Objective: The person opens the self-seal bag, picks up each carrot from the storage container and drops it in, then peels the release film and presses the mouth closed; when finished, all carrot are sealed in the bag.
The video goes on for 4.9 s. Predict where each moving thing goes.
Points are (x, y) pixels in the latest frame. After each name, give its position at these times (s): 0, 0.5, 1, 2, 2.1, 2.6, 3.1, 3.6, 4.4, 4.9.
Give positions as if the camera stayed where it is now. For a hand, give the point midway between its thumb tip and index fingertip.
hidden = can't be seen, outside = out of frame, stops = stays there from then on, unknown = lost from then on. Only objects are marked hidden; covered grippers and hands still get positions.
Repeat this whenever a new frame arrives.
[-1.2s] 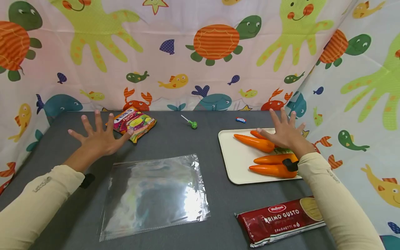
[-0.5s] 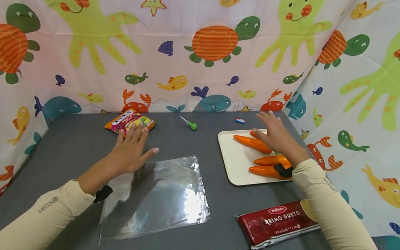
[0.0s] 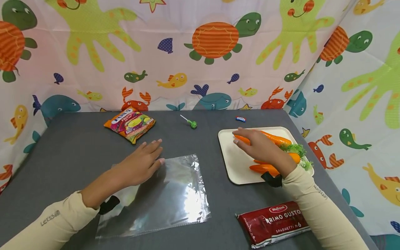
left hand: (165, 156) (173, 174) (181, 178) (181, 178) (181, 177) (184, 183) (181, 184) (178, 182) (171, 177) (171, 176)
right hand: (234, 138) (213, 164) (203, 185) (201, 189) (201, 188) (201, 188) (201, 189) (203, 187) (205, 183) (216, 170)

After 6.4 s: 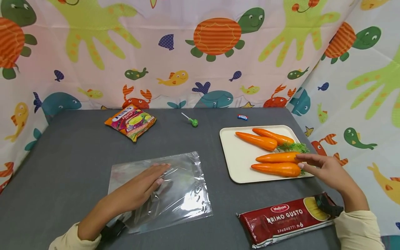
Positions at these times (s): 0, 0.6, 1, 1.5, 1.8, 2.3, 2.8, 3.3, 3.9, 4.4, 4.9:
orange carrot with green top: (278, 169) (277, 167) (275, 166) (269, 162) (256, 159) (234, 167) (218, 171) (206, 173) (195, 178) (187, 181) (182, 186)
right hand: (297, 160) (292, 166) (288, 166) (282, 163) (270, 160) (250, 165) (236, 167) (222, 169) (210, 171) (201, 174) (197, 179)

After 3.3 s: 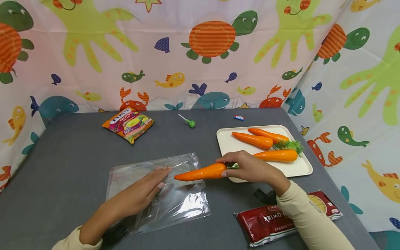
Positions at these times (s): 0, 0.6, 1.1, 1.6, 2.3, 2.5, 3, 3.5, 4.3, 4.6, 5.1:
orange carrot with green top: (203, 173) (192, 178) (184, 181) (179, 187) (177, 189) stops
right hand: (219, 169) (207, 171) (199, 174) (195, 179) (208, 166) (217, 163) (248, 149) (270, 148) (295, 144) (293, 149) (290, 150)

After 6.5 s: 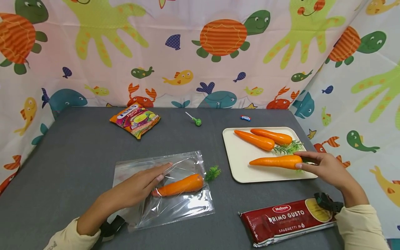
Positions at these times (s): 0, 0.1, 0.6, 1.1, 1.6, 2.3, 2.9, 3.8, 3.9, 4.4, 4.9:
orange carrot with green top: (279, 162) (276, 161) (262, 161) (244, 157) (226, 161) (215, 168) (210, 173) (194, 177) (192, 178) (188, 176) (188, 177)
right hand: (295, 159) (292, 158) (277, 156) (261, 152) (243, 155) (228, 160) (223, 167) (208, 173) (206, 173) (202, 172) (202, 172)

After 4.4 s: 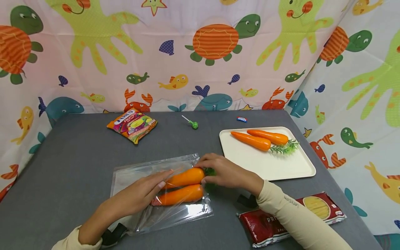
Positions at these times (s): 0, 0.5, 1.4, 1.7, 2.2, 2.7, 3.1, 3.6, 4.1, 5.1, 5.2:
orange carrot with green top: (181, 195) (181, 195) (181, 195) (181, 195) (181, 195) (181, 195) (181, 195) (182, 202) (181, 201) (185, 204) (187, 203)
orange carrot with green top: (184, 178) (184, 179) (179, 183) (180, 183) (180, 183) (180, 183) (180, 183) (178, 184) stops
left hand: (173, 176) (172, 175) (174, 176) (173, 177) (175, 178) (179, 183) (182, 163) (187, 159) (190, 160) (178, 151) (176, 150)
right hand: (199, 174) (199, 174) (196, 176) (200, 171) (216, 185) (211, 204) (212, 208) (208, 215) (207, 212) (219, 192) (220, 189)

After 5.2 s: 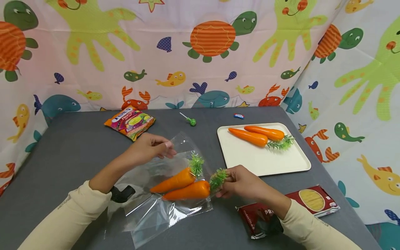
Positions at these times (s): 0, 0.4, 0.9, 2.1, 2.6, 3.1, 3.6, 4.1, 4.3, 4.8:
clear self-seal plastic bag: (168, 191) (180, 172) (187, 160) (192, 153) (192, 150) (189, 149) (189, 149) (190, 147) stops
orange carrot with green top: (189, 192) (203, 172) (209, 161) (209, 160) (207, 158) (204, 158) (204, 160) (205, 158) (207, 159) (208, 161)
orange carrot with green top: (176, 181) (184, 167) (184, 161) (189, 162) (187, 162) (185, 163) (184, 165) (186, 160) (189, 160) (189, 162)
left hand: (175, 146) (171, 139) (169, 134) (162, 131) (164, 131) (159, 132) (160, 133) (155, 129) stops
right hand: (218, 184) (225, 164) (235, 150) (234, 125) (222, 132) (218, 131) (215, 137) (224, 135) (228, 133) (231, 130)

